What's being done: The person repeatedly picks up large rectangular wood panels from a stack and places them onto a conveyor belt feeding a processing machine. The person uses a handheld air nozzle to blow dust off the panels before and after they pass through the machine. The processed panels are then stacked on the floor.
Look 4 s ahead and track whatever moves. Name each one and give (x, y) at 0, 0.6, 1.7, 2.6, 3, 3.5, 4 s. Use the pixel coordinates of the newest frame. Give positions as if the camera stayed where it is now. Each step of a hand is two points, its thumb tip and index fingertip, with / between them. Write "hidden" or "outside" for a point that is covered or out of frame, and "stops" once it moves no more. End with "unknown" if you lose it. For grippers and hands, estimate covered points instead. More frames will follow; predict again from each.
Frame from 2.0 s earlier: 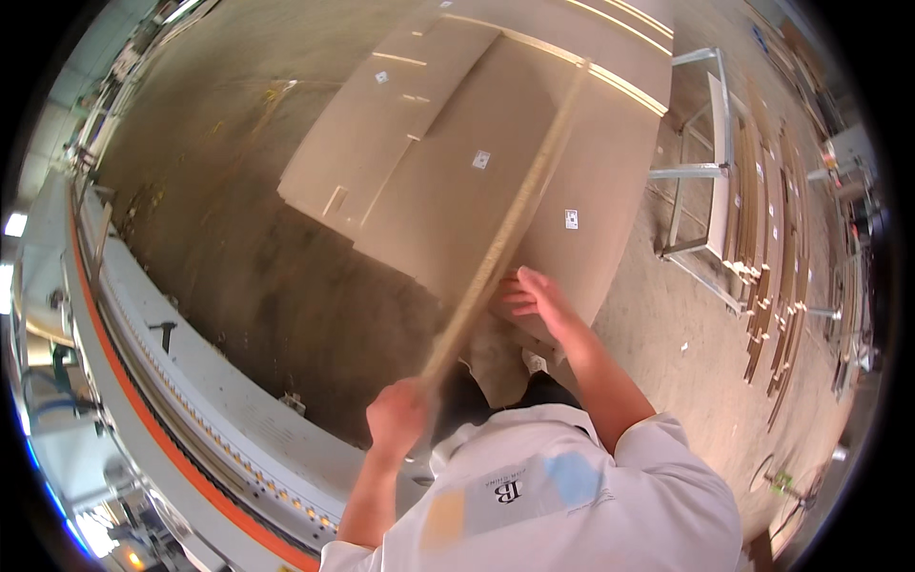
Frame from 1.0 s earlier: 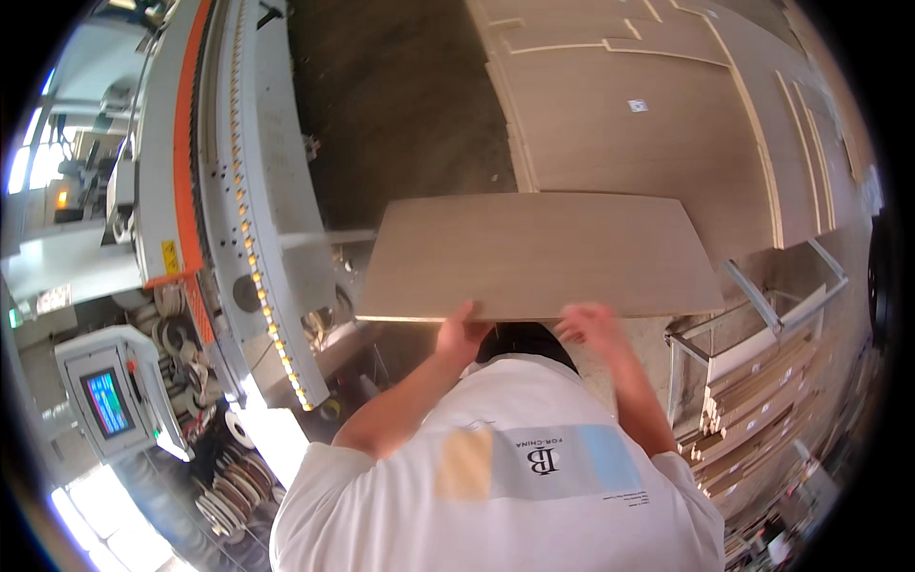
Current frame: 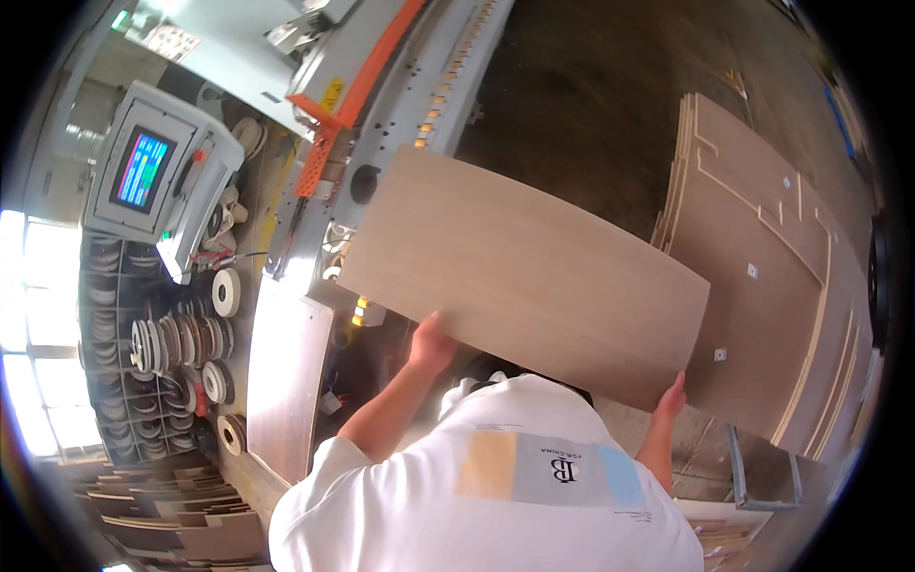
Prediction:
long brown wood panel: (532, 272) (448, 265) (442, 266) (457, 277) (448, 282) (455, 279) (447, 281)
metal air blow gun with hose: (214, 259) (214, 259) (174, 324) (455, 424) (322, 401) (350, 398) (376, 354)
left hand: (437, 314)/(451, 305) (309, 304)/(317, 308) (179, 318)/(180, 313) (447, 429)/(441, 415) (327, 405)/(321, 408) (356, 404)/(347, 401) (386, 365)/(382, 369)
right hand: (684, 372)/(671, 374) (629, 335)/(632, 342) (632, 341)/(625, 351) (622, 334)/(612, 345) (610, 340)/(604, 340) (614, 336)/(613, 331) (615, 342)/(613, 341)

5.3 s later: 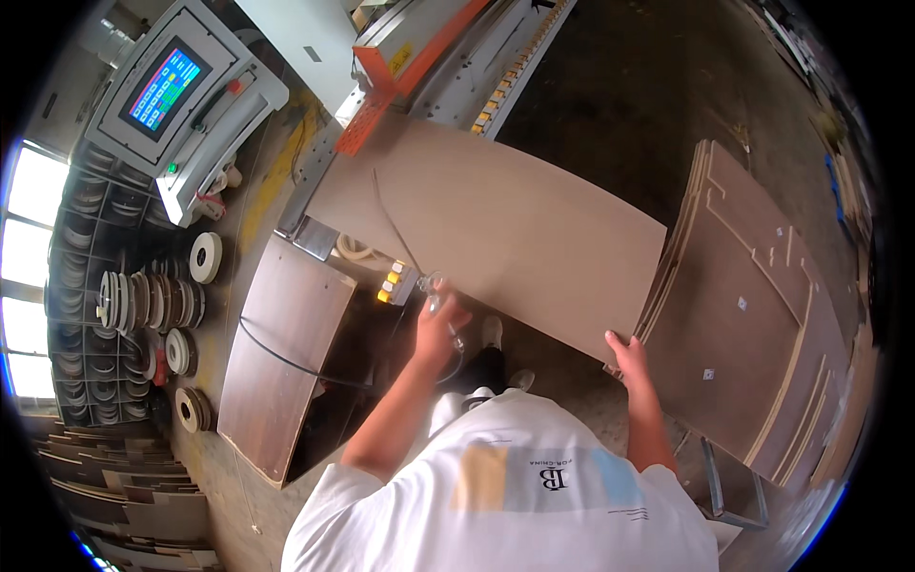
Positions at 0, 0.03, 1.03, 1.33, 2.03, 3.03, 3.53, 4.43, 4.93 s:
long brown wood panel: (493, 229) (494, 226) (644, 28) stops
medium brown wood panel: (709, 373) (709, 373) (709, 373) (709, 375) (715, 425) (694, 461) (668, 430) (493, 296) (470, 266)
metal air blow gun with hose: (432, 290) (434, 285) (473, 369) (470, 373) (559, 385) (645, 414) (611, 399) (445, 323) (395, 350)
left hand: (453, 298)/(448, 282) (455, 293)/(450, 278) (479, 380)/(462, 373) (468, 388)/(450, 384) (550, 403)/(539, 401) (644, 427)/(637, 426) (612, 416)/(608, 412) (455, 325)/(462, 328) (396, 361)/(389, 373)
right hand: (609, 334)/(615, 336) (611, 330)/(617, 331) (620, 387)/(611, 395) (631, 377)/(622, 388) (634, 461)/(631, 468) (561, 491)/(575, 493) (574, 502)/(552, 496) (605, 341)/(593, 339) (593, 314)/(580, 312)

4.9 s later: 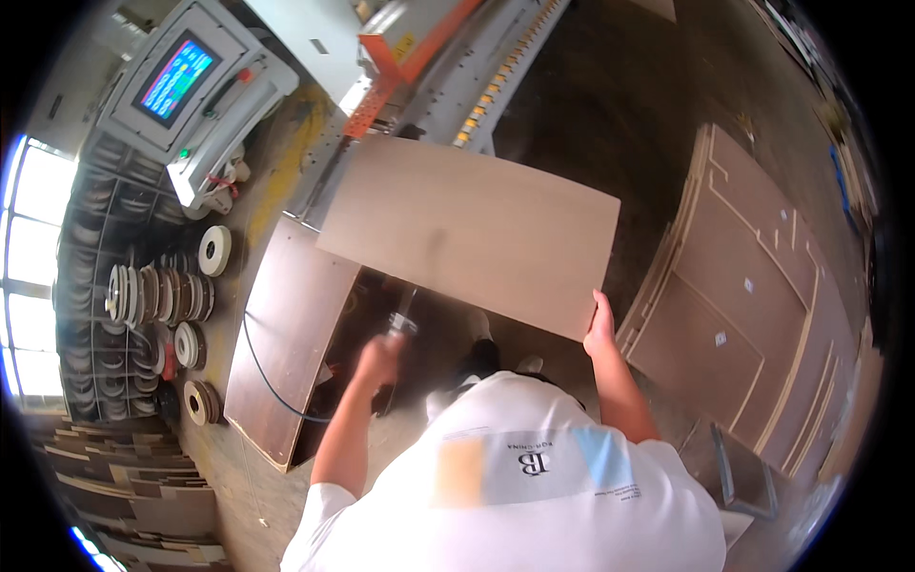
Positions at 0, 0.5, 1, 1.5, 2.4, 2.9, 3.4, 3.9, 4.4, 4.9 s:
medium brown wood panel: (472, 232) (473, 227) (470, 231) (448, 222) (498, 155) (554, 31) stops
metal air blow gun with hose: (400, 327) (315, 357) (377, 349) (397, 287) (448, 206) (502, 326) (567, 320) (586, 379) (434, 313) (213, 219)
left hand: (402, 338)/(394, 351) (318, 356)/(328, 374) (380, 358)/(375, 369) (414, 290)/(417, 283) (465, 206)/(469, 206) (498, 333)/(477, 321) (564, 334)/(544, 319) (577, 392)/(566, 375) (429, 328)/(418, 308) (226, 210)/(222, 211)
right hand: (597, 288)/(584, 287) (591, 290)/(585, 289) (580, 297)/(571, 299) (543, 279)/(543, 287) (588, 209)/(583, 213) (666, 374)/(661, 371) (580, 446)/(577, 442) (641, 441)/(636, 435) (647, 370)/(636, 370) (565, 350)/(564, 352)

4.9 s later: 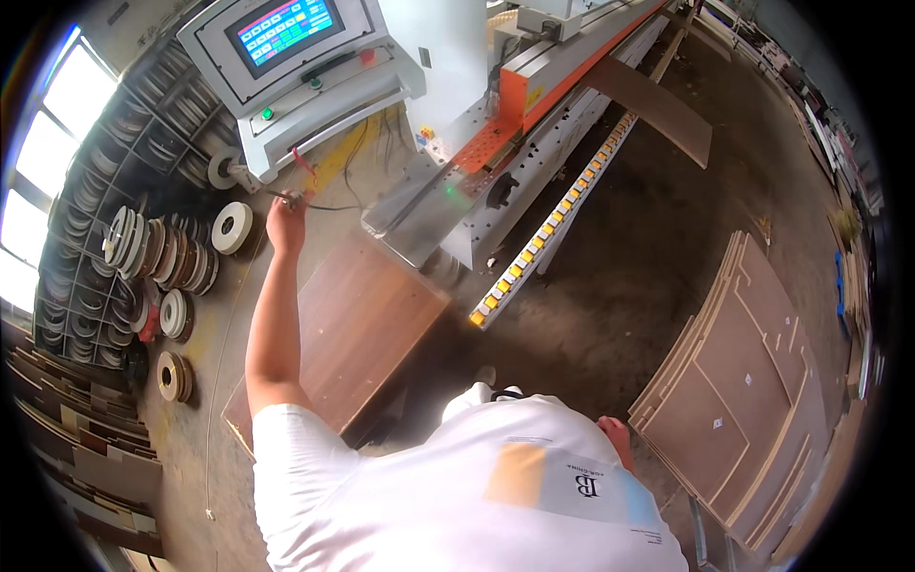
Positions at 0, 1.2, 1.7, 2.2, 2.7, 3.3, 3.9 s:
left hand: (307, 195)/(300, 194) (605, 382)/(612, 380) (621, 454)/(619, 448) (639, 427)/(636, 423) (712, 491)/(709, 488) (747, 500)/(751, 492) (743, 501)/(751, 491)
right hand: (603, 418)/(600, 420) (589, 463)/(584, 462) (595, 534)/(592, 531) (626, 543)/(621, 539) (709, 534)/(704, 532) (744, 537)/(740, 537) (749, 549)/(740, 556)

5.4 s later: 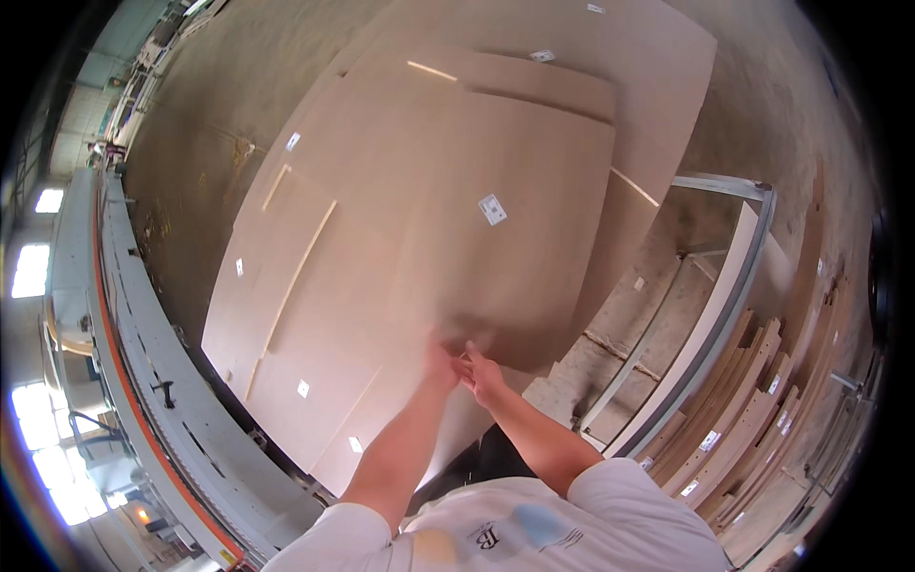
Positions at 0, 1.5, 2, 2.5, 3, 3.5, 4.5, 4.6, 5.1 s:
short brown wood panel: (500, 222) (353, 455) (359, 450) (334, 499) (309, 482) (304, 495) outside outside outside
brown wood panel with edge label: (536, 83) (333, 475) stops
left hand: (435, 327)/(454, 330) (318, 468)/(320, 468) (391, 482)/(402, 480) (352, 520)/(362, 519) (331, 481)/(350, 474) (329, 511)/(334, 486) outside outside outside
right hand: (470, 342)/(459, 353) (437, 441)/(456, 433) (463, 433)/(480, 421) (439, 443)/(407, 435) (369, 514)/(358, 503) (364, 549)/(353, 535) (315, 546)/(325, 538) (312, 546)/(322, 539) (320, 563)/(322, 549)

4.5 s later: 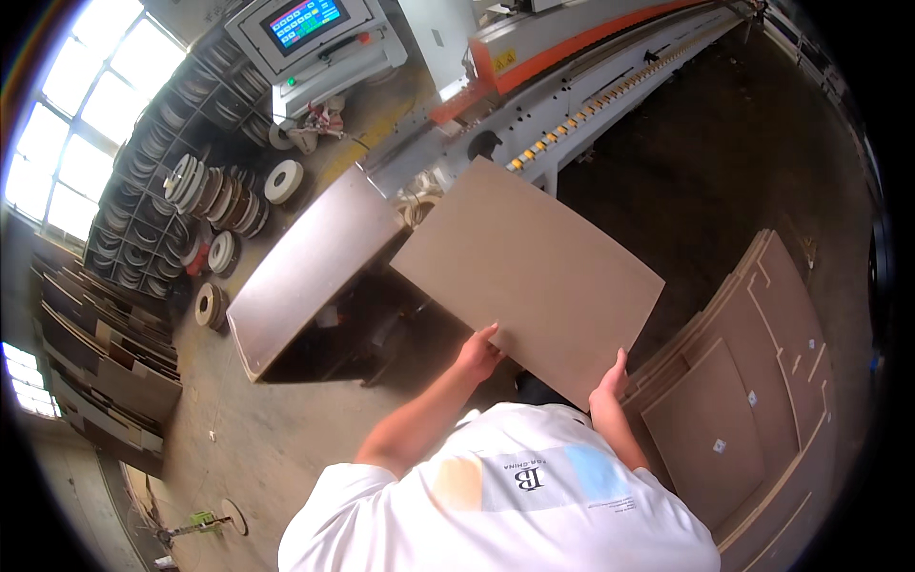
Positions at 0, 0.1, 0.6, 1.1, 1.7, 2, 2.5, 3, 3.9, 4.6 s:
short brown wood panel: (529, 275) (520, 261) (482, 215) (475, 210) (477, 207) (483, 211) (482, 216) (482, 209) (467, 198) (515, 168)
metal air blow gun with hose: (326, 132) (326, 132) (326, 132) (328, 127) (343, 189) (376, 288) (349, 305) (326, 247) (361, 242) (395, 237)
left hand: (496, 325)/(501, 325) (488, 312)/(492, 316) (373, 198)/(376, 200) (340, 134)/(338, 133) (340, 205)/(332, 202) (375, 301)/(372, 292) (348, 324)/(344, 315) (335, 263)/(332, 272) (366, 266)/(360, 267) (394, 274)/(387, 266)
right hand: (624, 348)/(612, 349) (616, 334)/(605, 337) (555, 309)/(568, 311) (560, 316)/(557, 318) (555, 312)/(553, 315) (564, 316)/(555, 319) (554, 313)/(552, 322) (566, 308)/(567, 311) (523, 288)/(520, 294) (567, 247)/(563, 260)

